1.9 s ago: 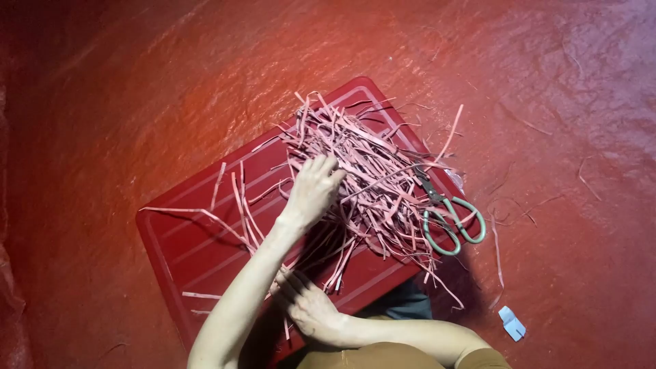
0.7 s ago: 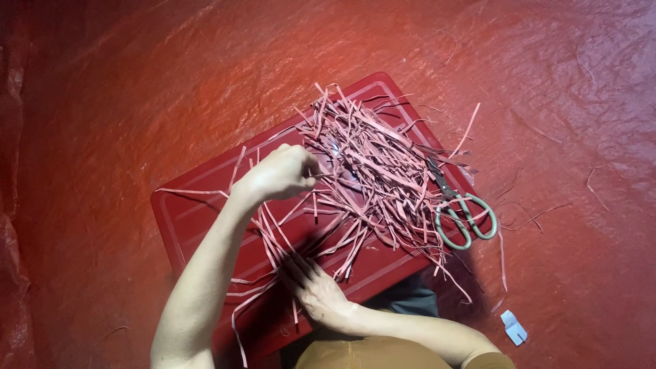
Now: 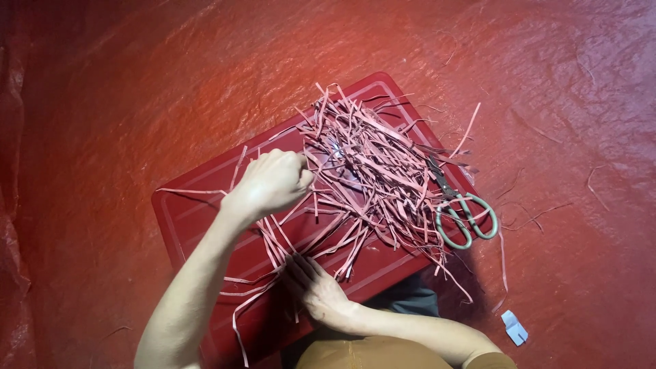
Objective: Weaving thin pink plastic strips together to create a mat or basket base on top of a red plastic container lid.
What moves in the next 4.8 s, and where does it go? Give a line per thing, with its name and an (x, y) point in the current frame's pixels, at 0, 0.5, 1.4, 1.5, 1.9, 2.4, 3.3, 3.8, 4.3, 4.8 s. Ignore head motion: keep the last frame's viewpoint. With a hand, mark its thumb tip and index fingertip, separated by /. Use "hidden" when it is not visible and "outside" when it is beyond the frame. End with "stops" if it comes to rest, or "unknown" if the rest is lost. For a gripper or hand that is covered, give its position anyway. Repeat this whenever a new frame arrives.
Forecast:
pink plastic strip: (316, 172) (383, 163) (363, 162) (359, 162) (331, 170) (334, 197) (318, 208) (298, 206) (192, 245) (185, 233)
left hand: (297, 174)/(288, 186) (372, 172)/(384, 176) (342, 191)/(367, 175) (346, 198)/(365, 174) (342, 190)/(372, 182) (333, 215)/(370, 186) (318, 207)/(324, 174) (272, 223)/(275, 235) (187, 250)/(171, 275) (172, 253)/(176, 252)
right hand: (292, 295)/(280, 273) (304, 297)/(281, 271) (305, 294)/(281, 271) (302, 294)/(280, 269) (297, 286)/(282, 272) (301, 291)/(280, 273) (302, 298)/(282, 273) (308, 295)/(275, 272) (313, 292)/(274, 274) (315, 290)/(272, 272)

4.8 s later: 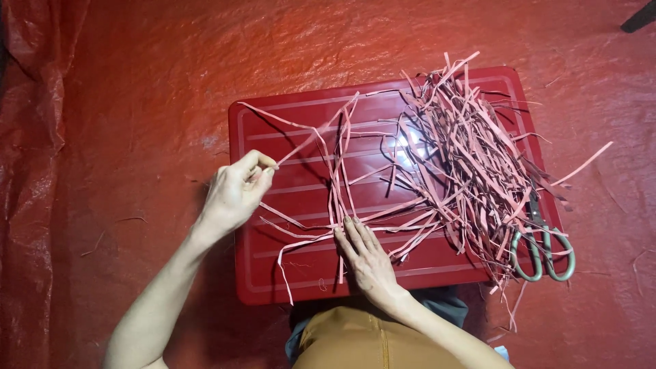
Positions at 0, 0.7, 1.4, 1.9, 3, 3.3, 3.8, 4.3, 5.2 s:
pink plastic strip: (287, 158) (309, 185) (319, 188) (323, 189) (320, 204) (309, 207) (253, 198) (267, 182) (307, 208)
long bent pink plastic strip: (327, 154) (327, 154) (334, 151) (332, 149) (309, 190) (331, 204) (326, 155) (326, 155) (317, 171)
kinked pink plastic strip: (328, 125) (328, 125) (334, 120) (327, 138) (329, 174) (340, 149) (314, 128) (314, 128) (311, 144)
left hand: (269, 172)/(272, 173) (331, 187)/(332, 189) (338, 187)/(337, 191) (339, 190)/(346, 189) (337, 199)/(345, 197) (327, 209)/(333, 208) (279, 192)/(285, 196) (277, 180)/(284, 182) (320, 192)/(328, 194)
right hand: (367, 260)/(336, 228) (365, 261)/(337, 228) (365, 261)/(337, 227) (358, 257)/(336, 230) (353, 255)/(334, 226) stops

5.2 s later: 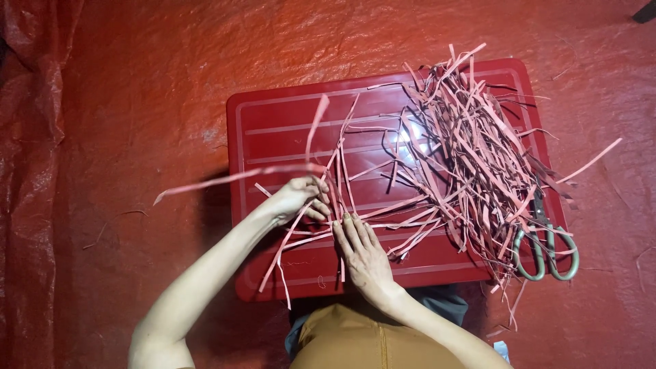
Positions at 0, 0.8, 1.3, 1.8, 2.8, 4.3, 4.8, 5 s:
pink plastic strip: (306, 205) (321, 213) (315, 210) (321, 193) (326, 199) (336, 175) (332, 167) (330, 167)
long bent pink plastic strip: (316, 168) (333, 228) (330, 150) (330, 150) (330, 150) (344, 139) stops
kinked pink plastic strip: (310, 140) (296, 147) (303, 141) stops
left hand: (319, 189)/(327, 191) (327, 209)/(335, 212) (328, 205)/(334, 205) (329, 187)/(335, 185) (330, 192)/(334, 174) (346, 167)/(349, 158) (348, 160)/(350, 151) (346, 160)/(349, 152)

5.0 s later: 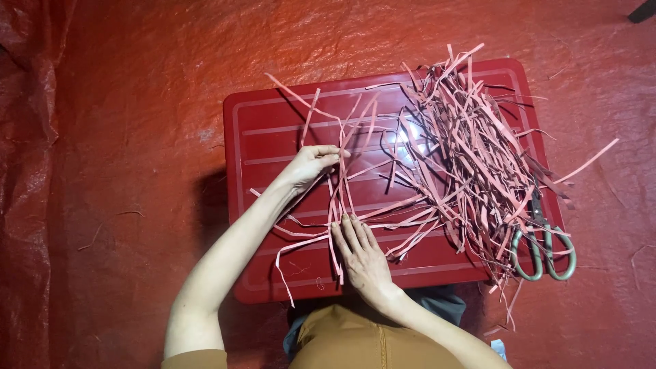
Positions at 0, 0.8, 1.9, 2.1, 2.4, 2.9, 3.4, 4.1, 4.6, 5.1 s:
pink plastic strip: (328, 167) (319, 186) (329, 191) (331, 188) (332, 189) (329, 191) (321, 195) (326, 191) (328, 188) (329, 183)
long bent pink plastic strip: (340, 138) (307, 140) (329, 151) stops
left hand: (343, 159)/(347, 152) (329, 168)/(319, 134) (334, 171)/(340, 159) (346, 191)/(345, 155) (348, 189)/(353, 160) (336, 191)/(350, 179) (328, 192)/(350, 174) (333, 176)/(345, 171) (343, 187)/(348, 188) (346, 184)/(346, 190)

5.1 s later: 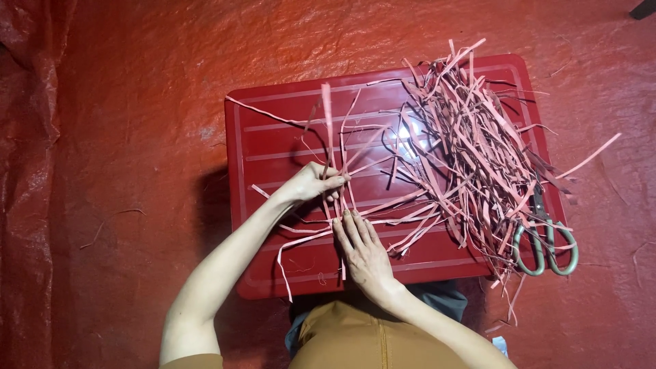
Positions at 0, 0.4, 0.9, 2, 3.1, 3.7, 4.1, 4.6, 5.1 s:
pink plastic strip: (330, 179) (326, 180) (329, 189) (329, 199) (328, 203) (335, 196) (336, 206) stops
left hand: (347, 180)/(347, 186) (331, 183)/(345, 166) (335, 190)/(339, 187) (332, 193)/(332, 189) (329, 191)/(327, 187) (345, 201)/(347, 197) (340, 209)/(346, 200) (335, 209)/(348, 196) (334, 207)/(343, 197)

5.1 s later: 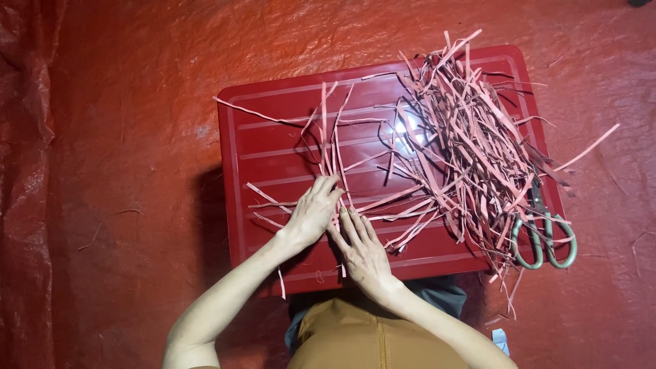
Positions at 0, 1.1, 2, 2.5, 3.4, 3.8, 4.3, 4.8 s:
left hand: (332, 205)/(340, 194) (307, 196)/(329, 184) (325, 250)/(328, 222) (325, 231)/(326, 214) (331, 234)/(329, 214) (336, 236)/(334, 216) (336, 237)/(339, 218) (337, 239)/(342, 214)
right hand: (349, 250)/(329, 227) (351, 249)/(327, 223) (343, 251)/(329, 224) (350, 243)/(333, 218) (363, 243)/(355, 224) (355, 217)/(348, 209) (357, 232)/(351, 221) (362, 248)/(359, 239)

